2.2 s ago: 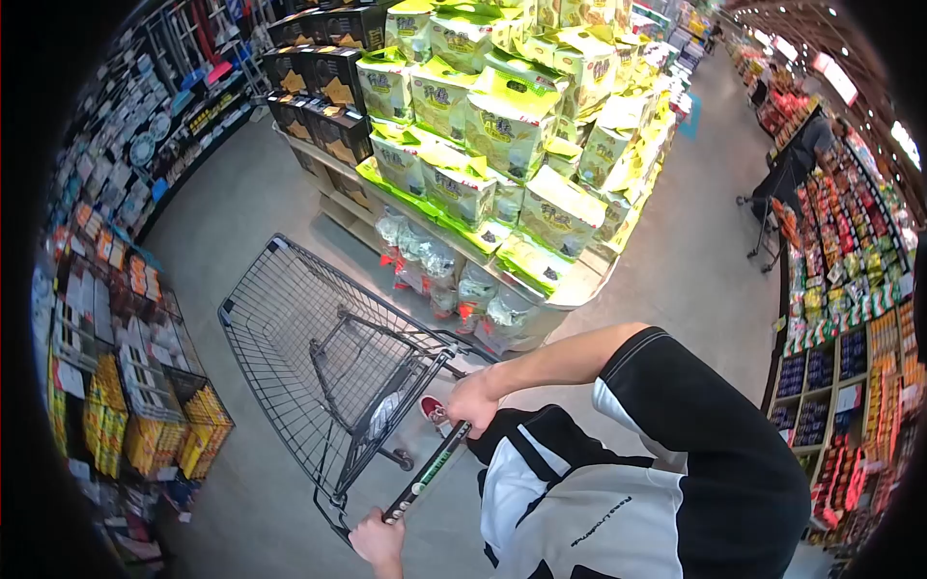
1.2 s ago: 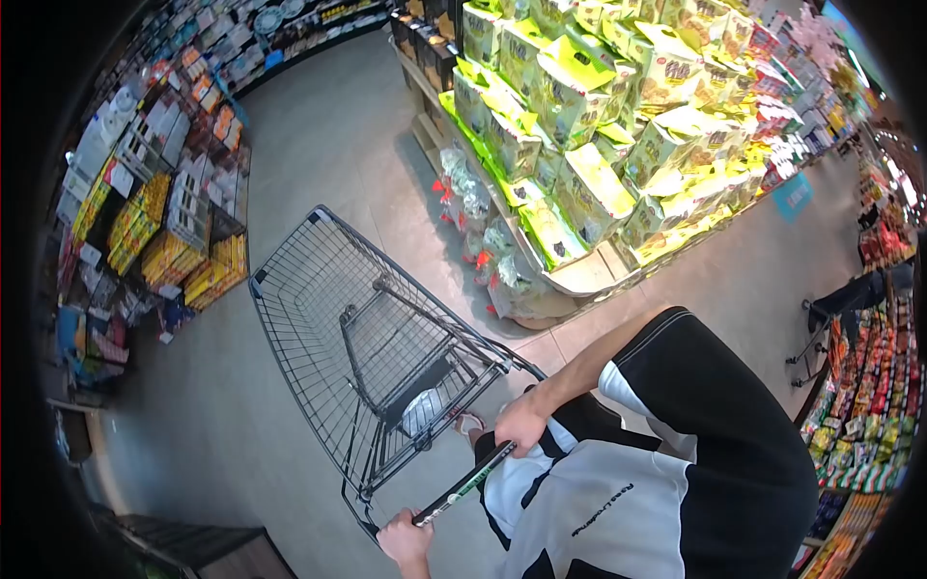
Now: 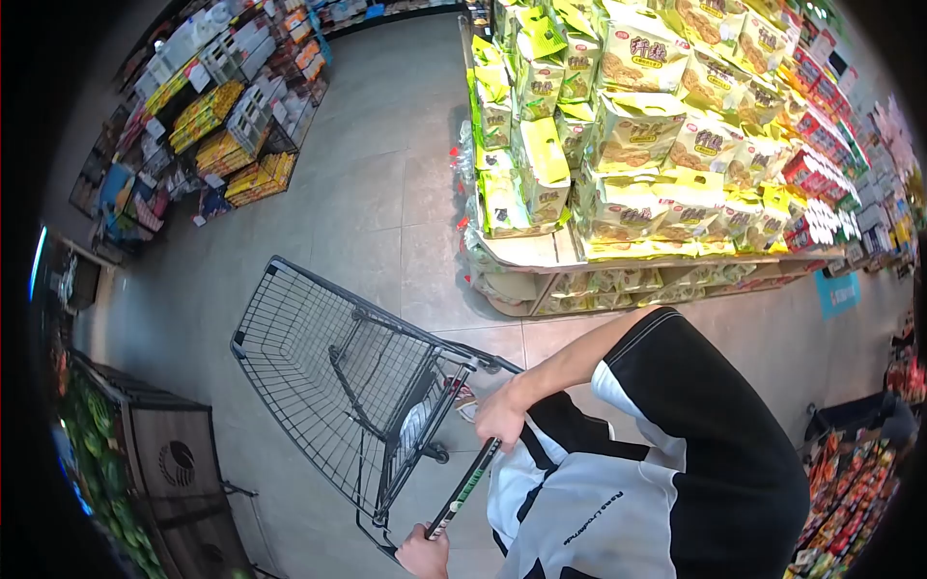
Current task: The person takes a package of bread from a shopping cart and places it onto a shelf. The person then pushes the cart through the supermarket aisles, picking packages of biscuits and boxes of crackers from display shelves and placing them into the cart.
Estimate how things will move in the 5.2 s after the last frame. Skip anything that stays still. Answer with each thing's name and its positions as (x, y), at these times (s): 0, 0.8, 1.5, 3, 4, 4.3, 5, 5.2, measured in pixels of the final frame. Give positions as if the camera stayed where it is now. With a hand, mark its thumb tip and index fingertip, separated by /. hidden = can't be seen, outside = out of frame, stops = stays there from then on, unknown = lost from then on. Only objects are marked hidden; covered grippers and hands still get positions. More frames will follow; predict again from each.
black wire shopping cart: (362, 388) (446, 412) (505, 399) (518, 386) stops
yellow-topped biscuit bag: (623, 210) (623, 210) (623, 210) (655, 275) (567, 371) (569, 363) stops
left hand: (431, 526)/(428, 538) (594, 529)/(588, 540) (665, 483)/(664, 491) (650, 350)/(607, 336) (558, 392)/(549, 395) (562, 386)/(547, 388) (562, 371)/(556, 368) (581, 315)/(572, 311)
right hand: (506, 448)/(500, 435) (649, 436)/(639, 428) (711, 391)/(693, 392) (706, 243)/(700, 244) (585, 351)/(580, 357) (593, 346)/(587, 351) (649, 348)/(634, 349) (693, 270)/(686, 266)

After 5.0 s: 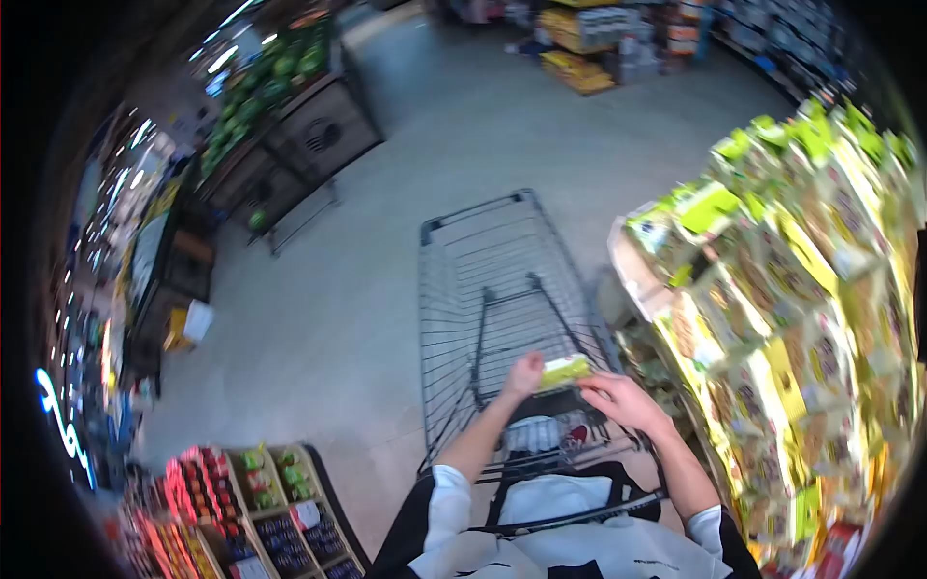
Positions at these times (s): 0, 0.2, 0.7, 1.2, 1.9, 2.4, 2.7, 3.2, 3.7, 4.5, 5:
yellow-topped biscuit bag: (760, 388) (760, 388) (760, 388) (757, 387) (741, 389) (575, 316) (485, 346) (490, 385) (496, 387) (506, 383) (489, 386)
left hand: (540, 360)/(541, 356) (590, 317)/(590, 310) (746, 396)/(761, 355) (748, 381)/(755, 340) (729, 372)/(740, 349) (536, 326)/(533, 305) (457, 350)/(453, 341) (475, 394)/(466, 383) (480, 401)/(474, 394) (511, 398)/(505, 378) (745, 362)/(753, 339)
right hand: (587, 397)/(580, 384) (686, 390)/(685, 375) (769, 413)/(800, 396) (775, 415)/(804, 393) (781, 407)/(786, 402) (627, 335)/(626, 324) (511, 341)/(509, 336) (505, 386)/(504, 383) (509, 393)/(508, 392) (545, 411)/(541, 402) (843, 415)/(862, 393)

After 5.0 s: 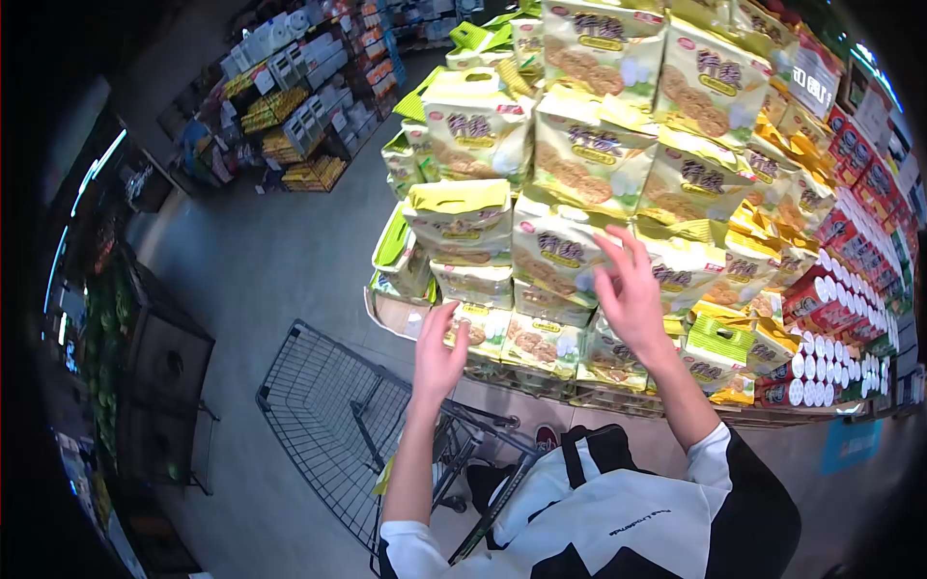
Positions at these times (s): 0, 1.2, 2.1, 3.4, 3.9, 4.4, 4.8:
yellow-topped biscuit bag: (559, 249) (484, 347) (325, 413) (402, 421) stops
yellow-topped biscuit bag: (681, 268) (681, 268) (681, 268) (681, 268) (681, 268) (661, 270) (660, 266)
left hand: (464, 326)/(457, 304) (411, 344)/(405, 339) (311, 434)/(310, 433) (400, 442)/(391, 433) (423, 365)/(423, 357) (632, 291)/(608, 246) (635, 293)/(614, 253)
right hand: (601, 270)/(599, 236) (500, 299)/(491, 293) (315, 396)/(315, 395) (399, 418)/(400, 409) (535, 355)/(525, 344) (705, 285)/(720, 270) (721, 296)/(725, 272)

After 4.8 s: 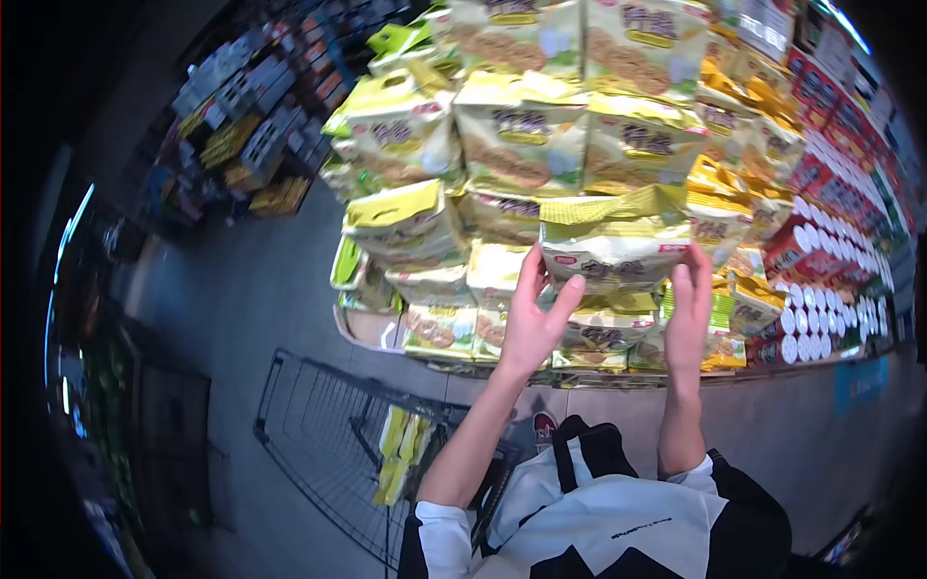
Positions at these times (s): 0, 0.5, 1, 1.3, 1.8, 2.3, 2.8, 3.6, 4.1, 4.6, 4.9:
black wire shopping cart: (362, 449) (362, 449) (362, 449) (362, 449) (362, 449) (362, 449) (362, 449) (362, 449) (370, 447) (343, 427) (322, 412)
yellow-topped biscuit bag: (613, 243) (353, 369) (340, 455) (366, 461) (367, 463) (374, 468) (386, 474) (370, 466) stops
left hand: (580, 280)/(554, 240) (300, 435)/(305, 430) (321, 476)/(320, 479) (354, 481)/(346, 482) (357, 480)/(348, 480) (372, 489)/(365, 489) (385, 488)/(379, 492) (408, 479)/(406, 475) outside/(458, 570) (408, 567)/(400, 554) (362, 548)/(358, 542)
right hand: (681, 268)/(684, 240) (395, 349)/(385, 339) (334, 432)/(345, 430) (360, 443)/(369, 438) (359, 445)/(369, 439) (362, 448)/(368, 442) (388, 467)/(383, 456) (412, 432)/(409, 427) (471, 486)/(479, 471) (428, 495)/(441, 469) (391, 483)/(398, 461)

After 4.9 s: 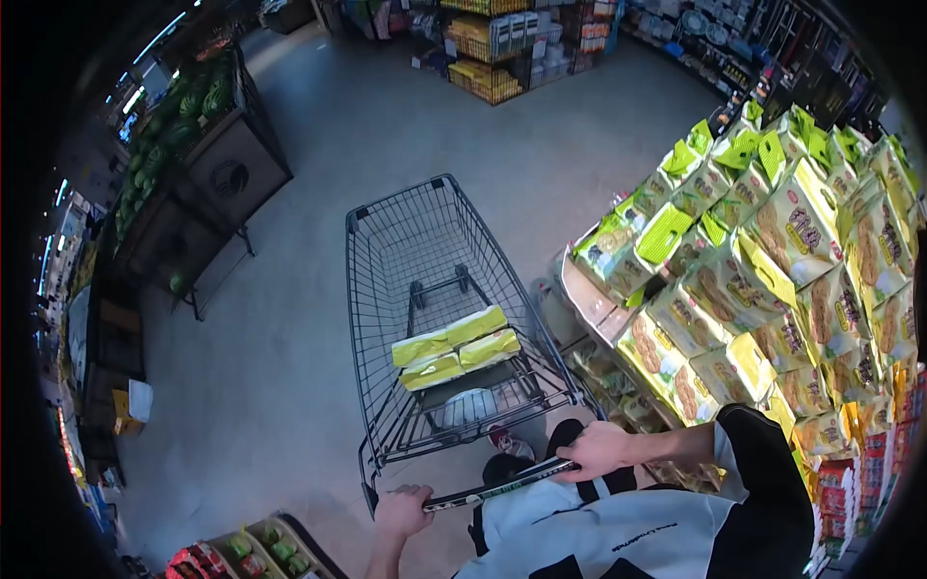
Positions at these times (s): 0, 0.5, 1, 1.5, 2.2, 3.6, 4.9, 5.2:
black wire shopping cart: (446, 318) (442, 267) (452, 216) (472, 192) (504, 168) (548, 168) (563, 172) (563, 172)
green-topped biscuit bag: (742, 171) (742, 171) (742, 171) (742, 171) (742, 171) (742, 171) (721, 171) (718, 140)
left hand: (429, 504)/(428, 495) (384, 420)/(378, 414) (356, 314)/(353, 309) (353, 244)/(353, 239) (377, 161)/(379, 158) (451, 115)/(456, 114) (528, 103)/(533, 109) (526, 105)/(533, 112)
right hand: (562, 476)/(574, 454) (519, 409)/(536, 393) (478, 324)/(494, 318) (459, 267)/(474, 265) (460, 202)/(473, 205) (526, 158)/(537, 167) (704, 174)/(736, 195) (703, 143)/(737, 147)

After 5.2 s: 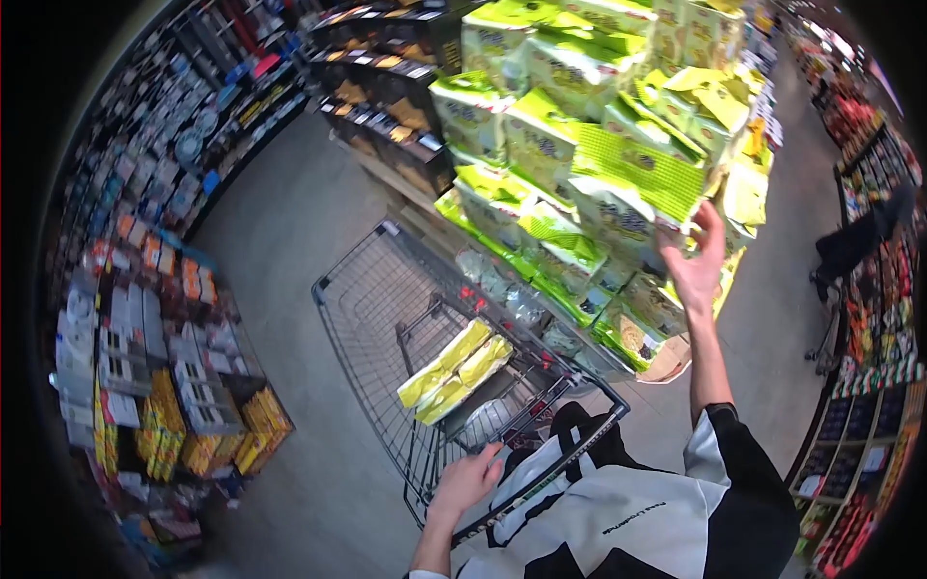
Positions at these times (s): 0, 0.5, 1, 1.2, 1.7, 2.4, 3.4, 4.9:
green-topped biscuit bag: (634, 195) (472, 304) (401, 326) (415, 330) (452, 337) (452, 329) stops
green-topped biscuit bag: (562, 249) (562, 249) (562, 249) (562, 249) (562, 249) (562, 249) (530, 289) (381, 336)
left hand: (501, 464)/(497, 449) (416, 398)/(432, 380) (358, 349)/(370, 338) (381, 345)/(390, 337) (417, 345)/(425, 349) (427, 272)/(420, 258) (508, 307)/(491, 259) (381, 350)/(366, 320)
right hand: (662, 238)/(698, 199) (533, 315)/(513, 255) (429, 306)/(412, 279) (440, 315)/(427, 289) (462, 323)/(465, 301) (518, 284)/(508, 248) (553, 302)/(528, 278) (419, 327)/(405, 305)

